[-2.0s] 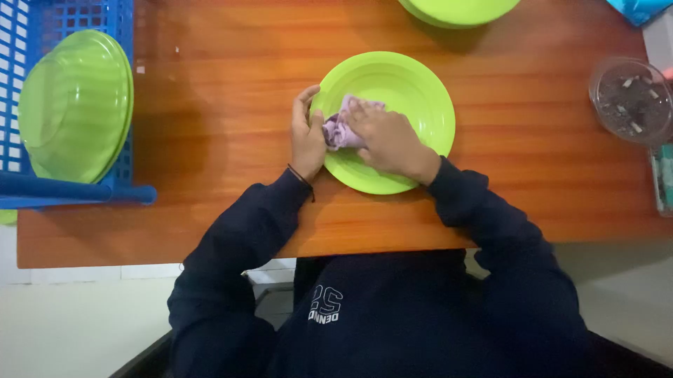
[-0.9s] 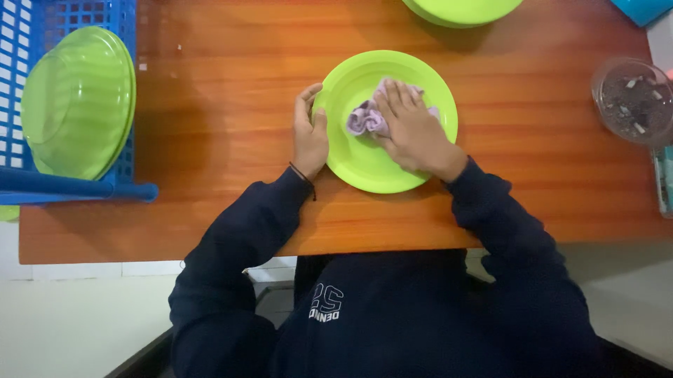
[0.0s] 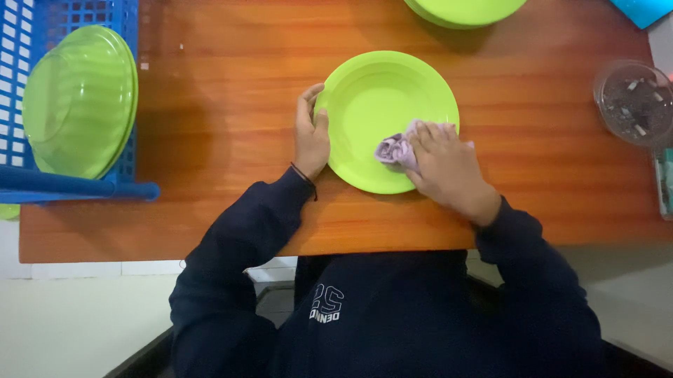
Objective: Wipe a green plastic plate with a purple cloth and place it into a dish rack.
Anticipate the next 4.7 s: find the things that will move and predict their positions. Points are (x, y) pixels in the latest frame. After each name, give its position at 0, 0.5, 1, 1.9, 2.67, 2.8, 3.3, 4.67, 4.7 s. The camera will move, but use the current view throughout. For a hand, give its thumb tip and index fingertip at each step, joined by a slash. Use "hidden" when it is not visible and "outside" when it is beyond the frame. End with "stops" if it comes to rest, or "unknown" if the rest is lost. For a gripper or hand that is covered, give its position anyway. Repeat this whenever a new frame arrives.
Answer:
purple cloth: (410, 147) (379, 123) (373, 163) (369, 159) (357, 124) (354, 144) (395, 135) (368, 128) (366, 133)
right hand: (405, 171)/(411, 137) (377, 150)/(381, 108) (374, 186)/(375, 154) (372, 180)/(369, 146) (363, 152)/(355, 112) (353, 169)/(354, 134) (399, 160)/(397, 125) (371, 155)/(370, 119) (371, 160)/(368, 123)

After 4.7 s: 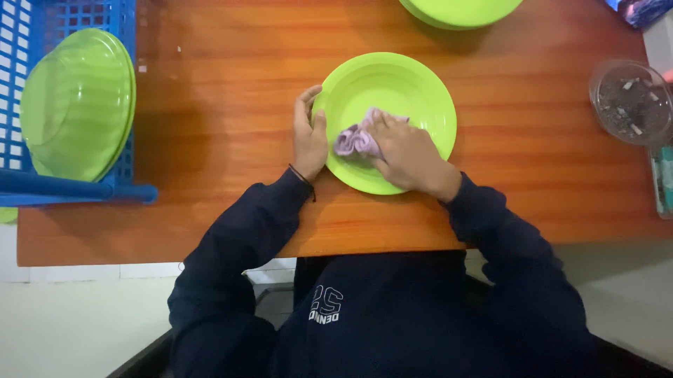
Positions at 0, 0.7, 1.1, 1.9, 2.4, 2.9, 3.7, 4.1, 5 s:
purple cloth: (363, 134) (371, 116) (351, 146) (415, 135) (351, 175) (367, 181) (432, 141) (486, 124) (397, 164)
right hand: (368, 161)/(365, 124) (369, 140)/(370, 100) (348, 164)/(348, 133) (410, 160)/(411, 123) (339, 211)/(344, 154) (358, 210)/(357, 168) (441, 147)/(449, 124) (531, 109)/(509, 90) (399, 193)/(383, 162)

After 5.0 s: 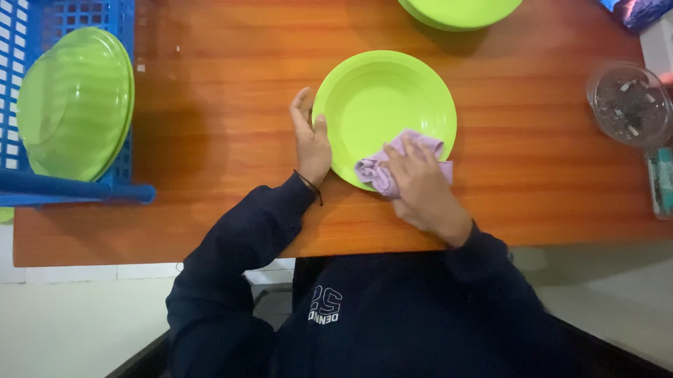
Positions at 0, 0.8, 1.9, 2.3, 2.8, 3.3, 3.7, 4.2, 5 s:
purple cloth: (397, 165) (360, 170) (419, 139) (385, 171) (378, 171) (415, 137) (393, 127) (367, 177) (381, 120)
right hand: (399, 194)/(383, 163) (335, 206)/(339, 153) (402, 166)/(398, 141) (353, 202)/(362, 163) (364, 206)/(358, 160) (404, 165)/(401, 132) (377, 160)/(372, 121) (372, 216)/(344, 167) (367, 155)/(367, 108)

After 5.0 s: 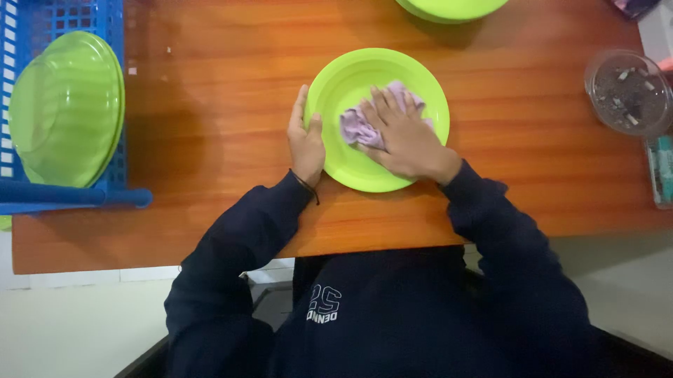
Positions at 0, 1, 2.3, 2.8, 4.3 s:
purple cloth: (375, 116) (397, 141) (388, 168) (417, 119) (421, 98)
right hand: (362, 152)/(361, 104) (388, 175)/(382, 143) (386, 206)/(369, 170) (412, 153)/(401, 118) (411, 130)/(401, 100)

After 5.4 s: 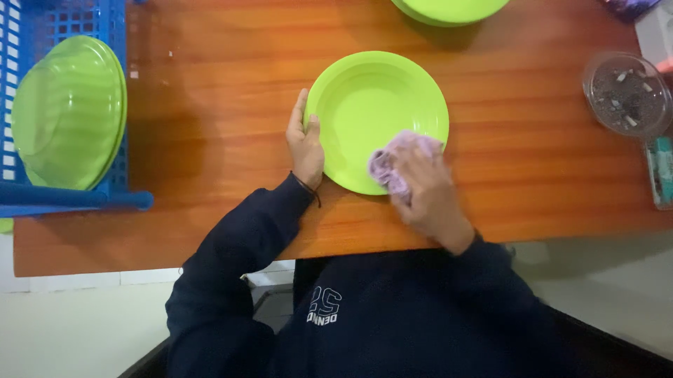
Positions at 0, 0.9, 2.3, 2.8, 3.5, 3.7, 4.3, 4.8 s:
purple cloth: (400, 162) (359, 75) (321, 134) (396, 163) (390, 78) (352, 74) (359, 76) (421, 121)
left hand: (311, 115)/(302, 91) (314, 114)/(304, 92) (268, 113)/(309, 89) (312, 114)/(302, 91) stops
right hand: (389, 194)/(392, 158) (348, 97)/(351, 50) (324, 166)/(304, 126) (392, 197)/(383, 158) (375, 102)/(375, 56) (345, 101)/(340, 55) (356, 105)/(349, 64) (412, 142)/(410, 117)

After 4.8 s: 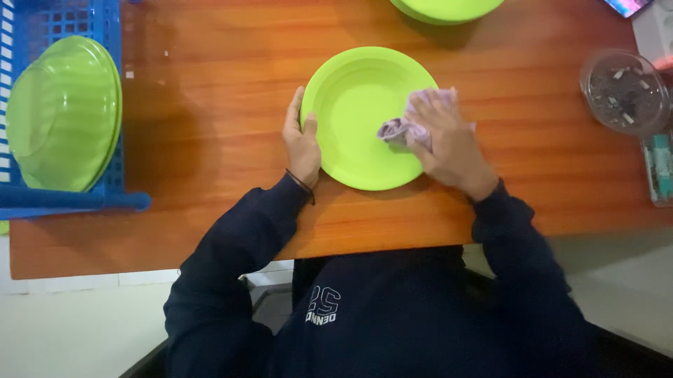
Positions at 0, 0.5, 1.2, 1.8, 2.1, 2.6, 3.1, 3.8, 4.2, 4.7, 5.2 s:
purple cloth: (419, 119) (356, 168) (396, 155) (376, 103) (345, 103) (318, 117) (321, 95) (345, 160) (396, 129) (352, 95) (344, 146)
left hand: (308, 114)/(299, 90) (306, 118)/(295, 95) (302, 117)/(295, 94) (304, 113)/(296, 92) (294, 111)/(296, 91) (276, 112)/(299, 89) (272, 111)/(301, 85) (306, 110)/(297, 92) (306, 113)/(296, 89) (308, 113)/(298, 90) (301, 112)/(295, 90)
right hand: (410, 140)/(407, 115) (336, 199)/(337, 153) (390, 180)/(391, 148) (353, 135)/(362, 77) (337, 138)/(327, 85) (318, 147)/(298, 104) (317, 130)/(294, 89) (351, 188)/(325, 159) (392, 163)/(383, 120) (338, 122)/(334, 71) (342, 177)/(326, 139)

